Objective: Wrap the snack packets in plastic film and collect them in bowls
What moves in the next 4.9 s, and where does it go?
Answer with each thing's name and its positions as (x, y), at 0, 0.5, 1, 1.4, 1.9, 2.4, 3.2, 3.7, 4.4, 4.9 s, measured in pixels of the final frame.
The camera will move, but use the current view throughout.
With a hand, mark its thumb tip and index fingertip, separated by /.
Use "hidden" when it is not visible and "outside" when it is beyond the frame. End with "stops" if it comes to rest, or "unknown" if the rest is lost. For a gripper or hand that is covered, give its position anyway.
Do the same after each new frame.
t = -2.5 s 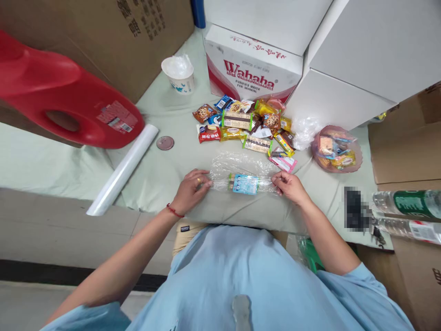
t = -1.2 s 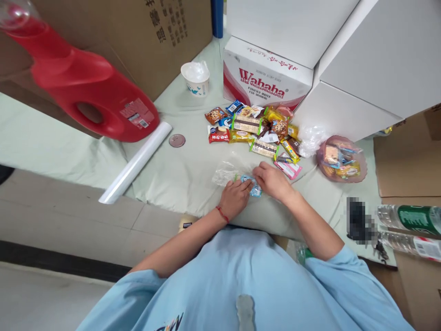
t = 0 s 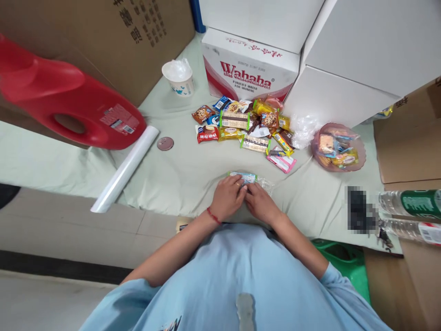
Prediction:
blue and green snack packet stack: (244, 178) (244, 181) (234, 179) (232, 180) (238, 184) (239, 181) (235, 189) (313, 173) (338, 156) (337, 156)
clear plastic film sheet: (248, 179) (249, 182) (232, 179) (230, 180) (237, 184) (239, 181) (235, 189) (314, 173) (338, 156) hidden
left hand: (245, 187)/(247, 182) (242, 200)/(250, 184) (240, 201)/(246, 193) (220, 213)/(229, 213) (212, 205)/(219, 202) (228, 188)/(229, 182) (236, 187)/(239, 183) (241, 194)/(238, 186) (230, 196)/(228, 188) (195, 139)/(199, 139)
right hand: (246, 198)/(238, 195) (266, 185)/(270, 181) (237, 173)/(237, 173) (219, 188)/(231, 172) (242, 190)/(237, 187) (228, 197)/(233, 184) (247, 181)/(239, 183) (324, 174)/(327, 169) (343, 163)/(349, 160) (339, 182)/(341, 167)

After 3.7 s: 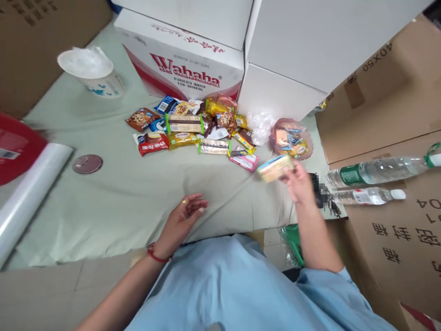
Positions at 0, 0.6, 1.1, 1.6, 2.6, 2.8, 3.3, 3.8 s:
blue and green snack packet stack: (275, 168) (293, 147) stops
clear plastic film sheet: (275, 168) (293, 147) hidden hidden hidden hidden hidden hidden
white paper cup: (93, 75) (93, 75) (93, 75) (87, 72) (195, 198) (200, 199) (199, 205) (201, 196)
crumpled plastic film wad: (87, 62) (87, 62) (87, 62) (77, 62) hidden hidden (200, 210) (269, 111)
left hand: (205, 207)/(202, 197) (194, 212)/(191, 202) (132, 154)/(139, 153) (93, 84)/(97, 88) (178, 223)/(186, 206) (184, 222)/(194, 205) (186, 219)/(188, 201) (193, 220)/(200, 215)
right hand: (283, 168)/(285, 162) (298, 153)/(302, 150) (296, 172)/(297, 158) (304, 195)/(300, 188) (193, 204)/(181, 200) (198, 202)/(189, 196) (209, 209)/(197, 204) (269, 113)/(275, 108)

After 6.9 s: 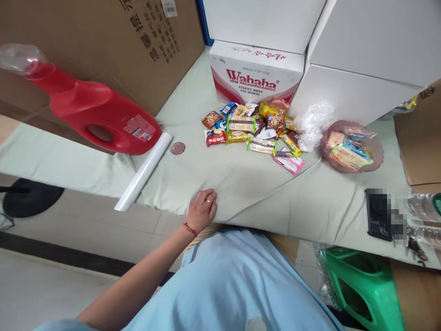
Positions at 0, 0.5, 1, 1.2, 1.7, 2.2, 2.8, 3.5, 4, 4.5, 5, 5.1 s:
clear plastic film piece: (309, 141) (309, 141) (312, 139) (317, 166) (261, 193) (261, 199) (263, 192) (254, 191) (247, 195) (249, 198) (254, 200) (253, 203)
left hand: (214, 200)/(219, 195) (214, 201)/(220, 195) (214, 201)/(219, 197) (217, 195)/(222, 195) (255, 193)/(253, 193) (251, 194)/(254, 195) (247, 188)/(247, 192) (246, 193)/(244, 196) (232, 188)/(230, 192) (231, 188)/(229, 191) (243, 188)/(248, 194) (251, 191)/(252, 196)

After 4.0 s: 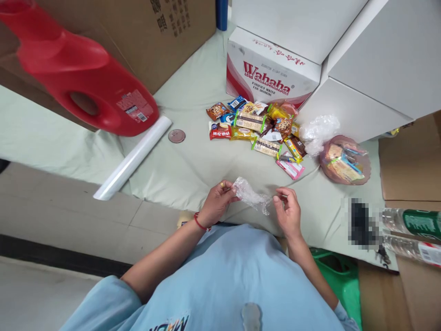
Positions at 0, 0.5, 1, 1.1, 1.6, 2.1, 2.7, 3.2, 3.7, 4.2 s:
clear plastic film piece: (252, 196) (252, 200) (259, 202) (258, 205) (258, 189) (250, 185) (245, 186) (250, 185) (250, 190) (256, 194)
left hand: (238, 188)/(233, 192) (236, 188)/(231, 190) (249, 189)/(251, 195) (256, 193)/(254, 197) (229, 179)/(225, 183) (219, 178)/(216, 181) (220, 182)/(216, 183) (213, 175)/(210, 176) (211, 185)/(209, 177) (226, 184)/(227, 185)
right hand: (273, 196)/(274, 191) (269, 189)/(269, 192) (272, 197)/(271, 201) (269, 199)/(267, 203) (292, 198)/(291, 201) (286, 192)/(288, 189) (268, 200)/(259, 197) (284, 203)/(277, 199) (291, 205)/(281, 204) (294, 208)/(285, 207)

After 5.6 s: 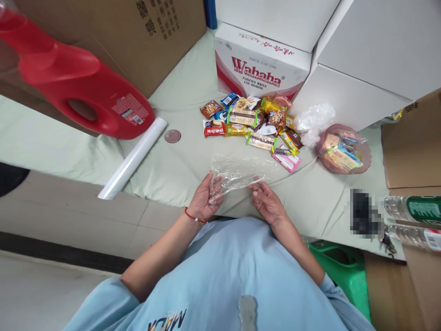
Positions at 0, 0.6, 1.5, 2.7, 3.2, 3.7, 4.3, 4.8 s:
clear plastic film piece: (240, 171) (236, 171) (235, 176) (248, 180) (253, 184) (244, 183) (243, 187) (246, 189)
left hand: (215, 170)/(221, 180) (219, 173)/(232, 177) (220, 176)/(230, 175) (238, 175)/(240, 162) (242, 179)/(241, 160) (230, 216)/(232, 207) (206, 219)/(211, 215) (229, 181)/(232, 167)
right hand: (253, 194)/(256, 182) (256, 187)/(254, 186) (247, 172)/(249, 181) (272, 196)/(271, 198) (295, 196)/(290, 200) (271, 179)/(272, 183) (280, 179)/(280, 182) (283, 190)/(282, 193)

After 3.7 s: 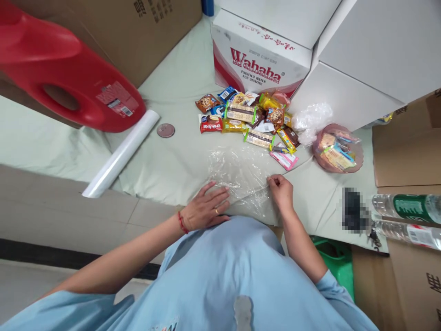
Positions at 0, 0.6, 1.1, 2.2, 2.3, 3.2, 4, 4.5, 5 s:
green-edged wafer packet: (240, 112) (240, 112) (240, 112) (240, 112) (240, 112) (251, 171) (242, 178) (248, 177) (240, 179)
left hand: (227, 214)/(230, 205) (203, 218)/(208, 213) (227, 179)/(230, 164) (226, 179)/(227, 164) unknown
right hand: (269, 177)/(269, 181) (277, 177)/(277, 180) (280, 188)/(279, 191) (270, 131)/(272, 127) (273, 128)/(272, 127) (261, 170)/(261, 169) (249, 185)/(245, 172) (251, 185)/(249, 171) (260, 150)/(258, 137)

